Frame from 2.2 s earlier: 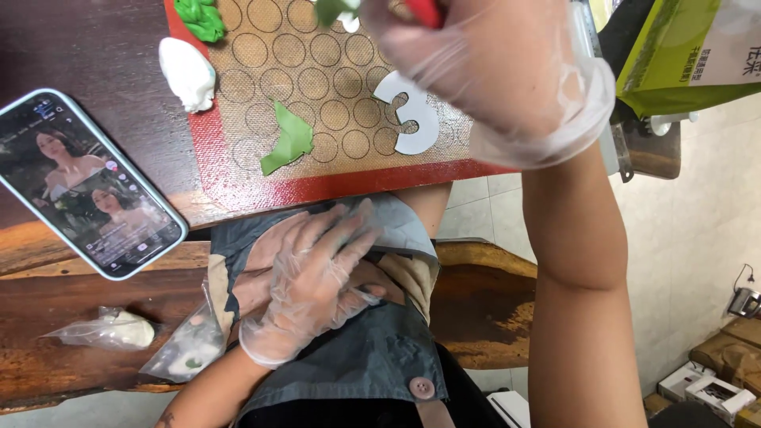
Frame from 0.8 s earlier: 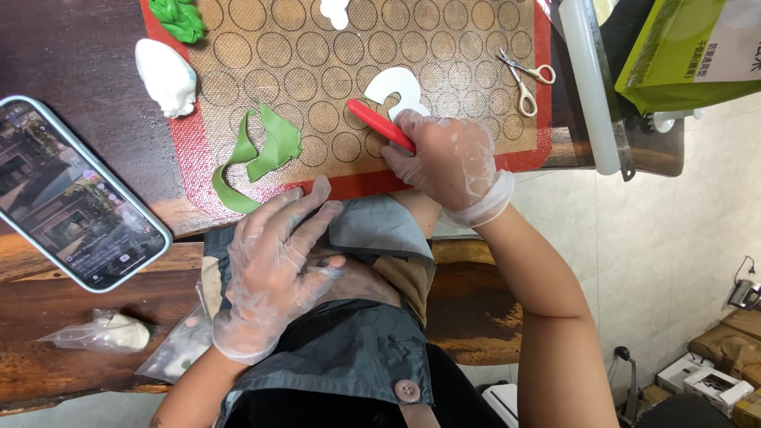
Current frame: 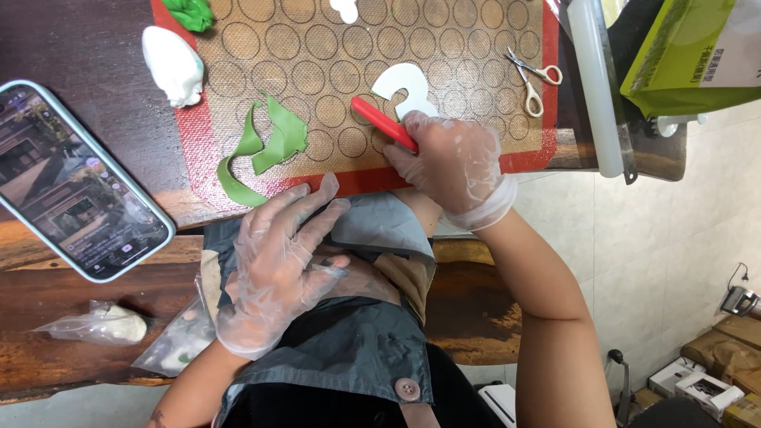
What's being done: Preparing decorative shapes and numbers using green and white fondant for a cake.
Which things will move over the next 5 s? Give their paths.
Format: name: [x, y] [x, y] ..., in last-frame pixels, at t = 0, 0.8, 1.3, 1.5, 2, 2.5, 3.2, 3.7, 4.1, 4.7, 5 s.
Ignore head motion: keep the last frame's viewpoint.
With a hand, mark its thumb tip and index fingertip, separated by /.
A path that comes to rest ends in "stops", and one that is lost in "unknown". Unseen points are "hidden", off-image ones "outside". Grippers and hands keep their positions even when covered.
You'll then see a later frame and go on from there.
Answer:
red-handled knife: [396, 131] [375, 141] [429, 119] [467, 101] [410, 139] [395, 142] [406, 128] [395, 81] [415, 22] [431, 46] [398, 74]
white paper number 3 template: [413, 92] [417, 95] [416, 98] [417, 99] [399, 104] [394, 100] [392, 95] [386, 96] [393, 72] [406, 79] [388, 70]
left hand: [355, 259]/[341, 203] [363, 267]/[349, 207] [362, 264]/[350, 206] [365, 263]/[352, 205] [381, 266]/[371, 206] [388, 271]/[383, 213] [414, 260]/[413, 195] [433, 233]/[436, 163] [434, 232]/[433, 162] [444, 181]/[440, 84] [441, 176]/[416, 95]
right hand: [389, 143]/[415, 137] [409, 140]/[422, 134] [428, 130]/[449, 136] [463, 115]/[471, 118] [387, 164]/[415, 126] [381, 150]/[406, 127] [411, 136]/[426, 133] [405, 71]/[402, 68] [401, 47]/[407, 34] [408, 47]/[401, 39] [394, 55]/[393, 60]

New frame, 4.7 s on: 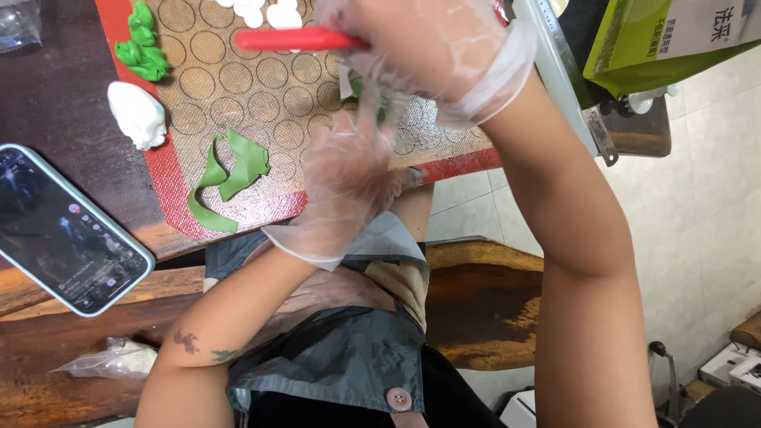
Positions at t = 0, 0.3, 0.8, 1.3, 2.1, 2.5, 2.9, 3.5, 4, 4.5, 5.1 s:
red-handled knife: [333, 39] [300, 69] [284, 87] [459, 106] [540, 161] [520, 166] [438, 71] stops
white paper number 3 template: [348, 77] [322, 71] [271, 58] [423, 49] hidden hidden hidden hidden hidden hidden hidden
clear bag of cream-white fondant: [126, 360] [126, 360] [126, 360] [126, 360] [126, 360] [126, 360] [126, 360] [142, 383] [191, 354] [215, 357] [227, 346]
left hand: [420, 171]/[396, 79] [417, 167]/[373, 93] [406, 166]/[360, 117] [365, 176]/[330, 93] [382, 180]/[351, 95] [386, 211]/[353, 139] [233, 339]/[223, 326] [180, 363]/[144, 386] [235, 352]/[220, 340] [268, 342]/[247, 297] [275, 297]/[265, 266]
right hand: [349, 48]/[342, 42] [332, 57]/[332, 62] [314, 43]/[328, 60] [463, 100]/[476, 115] [545, 143]/[507, 136] [562, 153]/[522, 138] [434, 91]/[447, 78] [392, 170]/[387, 169] [212, 337]/[168, 349] [244, 322]/[244, 305] [283, 350]/[298, 336]

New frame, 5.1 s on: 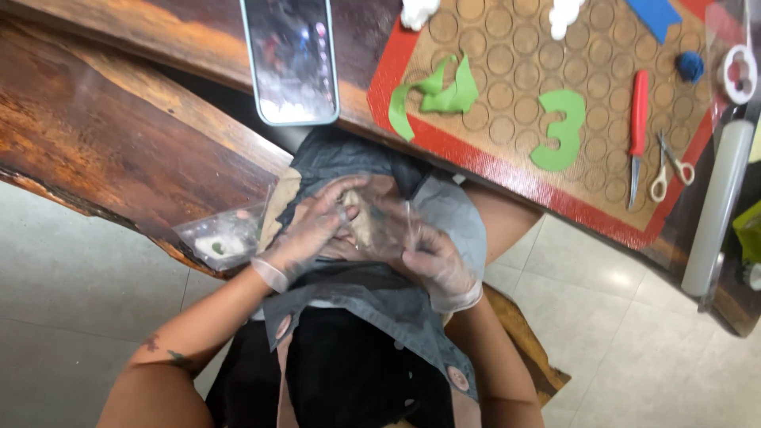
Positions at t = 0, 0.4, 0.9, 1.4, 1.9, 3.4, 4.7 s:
clear bag of cream-white fondant: [363, 218] [355, 222] [364, 211] [368, 208] [365, 198] [358, 231] [360, 221]
left hand: [366, 212]/[372, 182] [366, 206]/[371, 186] [376, 202]/[369, 174] [373, 195]/[374, 177] [380, 203]/[368, 181] [262, 74]/outside [306, 195]/[266, 53]
right hand: [397, 253]/[404, 251] [380, 233]/[378, 222] [371, 218]/[372, 212] [371, 224]/[378, 227] [353, 229]/[364, 208] [377, 256]/[367, 239] [373, 239]/[370, 231]

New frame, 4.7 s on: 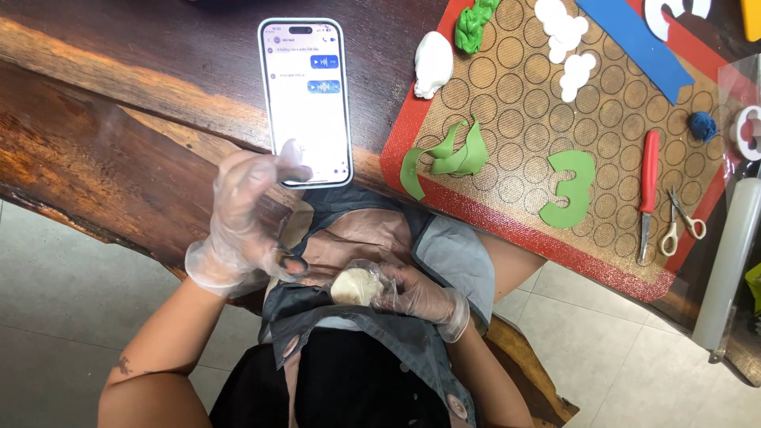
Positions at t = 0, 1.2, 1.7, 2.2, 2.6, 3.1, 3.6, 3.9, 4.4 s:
clear bag of cream-white fondant: [358, 287] [375, 242] [376, 239] [380, 244] [383, 243] [377, 247] stops
left hand: [306, 284]/[272, 164] [375, 234]/[370, 219] [389, 246]/[375, 228] [392, 253]/[382, 226] [398, 252]/[393, 226] [391, 254]/[380, 221] [392, 242]/[383, 221] [389, 252]/[386, 220] [373, 238]/[382, 231]
right hand: [370, 300]/[368, 290] [373, 263]/[386, 244] [378, 251]/[380, 248] [379, 270]/[385, 255] [379, 266]/[380, 244] [380, 250]/[378, 245] [385, 267]/[385, 252] [402, 261]/[390, 253] [381, 269]/[389, 262]

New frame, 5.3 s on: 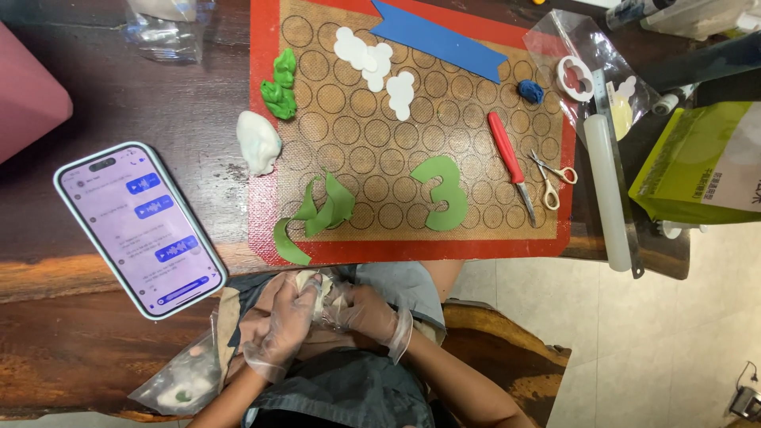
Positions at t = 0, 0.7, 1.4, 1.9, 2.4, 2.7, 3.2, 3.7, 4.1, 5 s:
clear bag of cream-white fondant: [322, 296] [314, 288] [306, 292] [270, 291] [244, 312] [230, 316] [243, 311] [253, 301] [253, 304] [161, 332]
small piece of cream-white fondant: hidden hidden hidden [312, 294] [303, 298] [294, 295] [295, 295] [293, 298] [284, 301] [284, 314]
left hand: [316, 281]/[314, 277] [316, 279]/[311, 264] [310, 271]/[304, 257] [259, 270]/[258, 259] [235, 285]/[245, 273] [220, 293]/[238, 284] [242, 286]/[249, 272] [250, 286]/[253, 271] [254, 291]/[259, 281] [155, 312]/[174, 315]
right hand: [329, 317]/[330, 312] [323, 309]/[328, 302] [310, 304]/[312, 296] [301, 294]/[309, 298] [287, 303]/[294, 297] [286, 298]/[283, 285] [273, 309]/[278, 293] [277, 310]/[285, 289] [270, 307]/[272, 295] [264, 312]/[248, 297]

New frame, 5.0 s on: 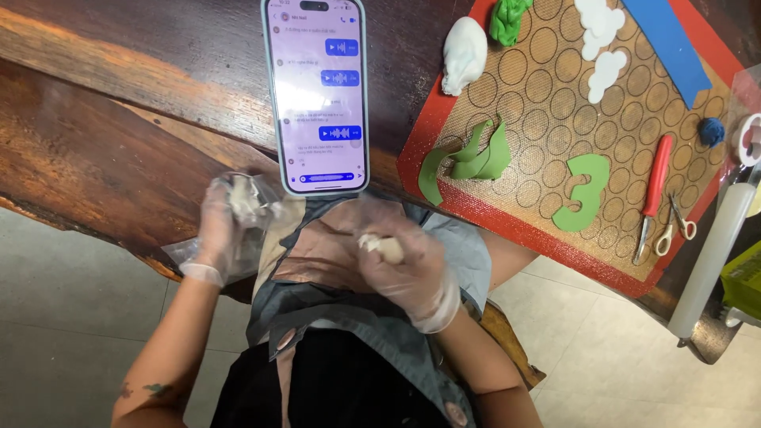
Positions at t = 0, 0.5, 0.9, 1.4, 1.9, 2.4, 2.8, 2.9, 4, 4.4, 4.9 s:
clear bag of cream-white fondant: [247, 200] [220, 205] [218, 200] [218, 202] [233, 209] stops
small piece of cream-white fondant: [384, 247] [391, 229] [392, 227] [396, 230] [400, 232] [416, 227] [436, 245] [437, 248] [401, 257] [381, 272] [400, 266]
left hand: [229, 172]/[244, 184] [213, 183]/[205, 186] [204, 181]/[183, 179] [186, 176]/[157, 169] [217, 193]/[214, 171] [335, 269]/[328, 233] [352, 270]/[316, 199] [353, 268]/[319, 196] [383, 230]/[404, 213] [359, 237]/[362, 217] [364, 221]/[366, 205]
right hand: [361, 234]/[361, 214] [372, 227]/[377, 173] [378, 220]/[373, 176] [381, 220]/[382, 175] [398, 218]/[391, 197] [412, 249]/[419, 202] [435, 247]/[431, 230] [437, 249]/[430, 238] [390, 261]/[392, 236] [358, 255]/[351, 222] [372, 243]/[370, 201]

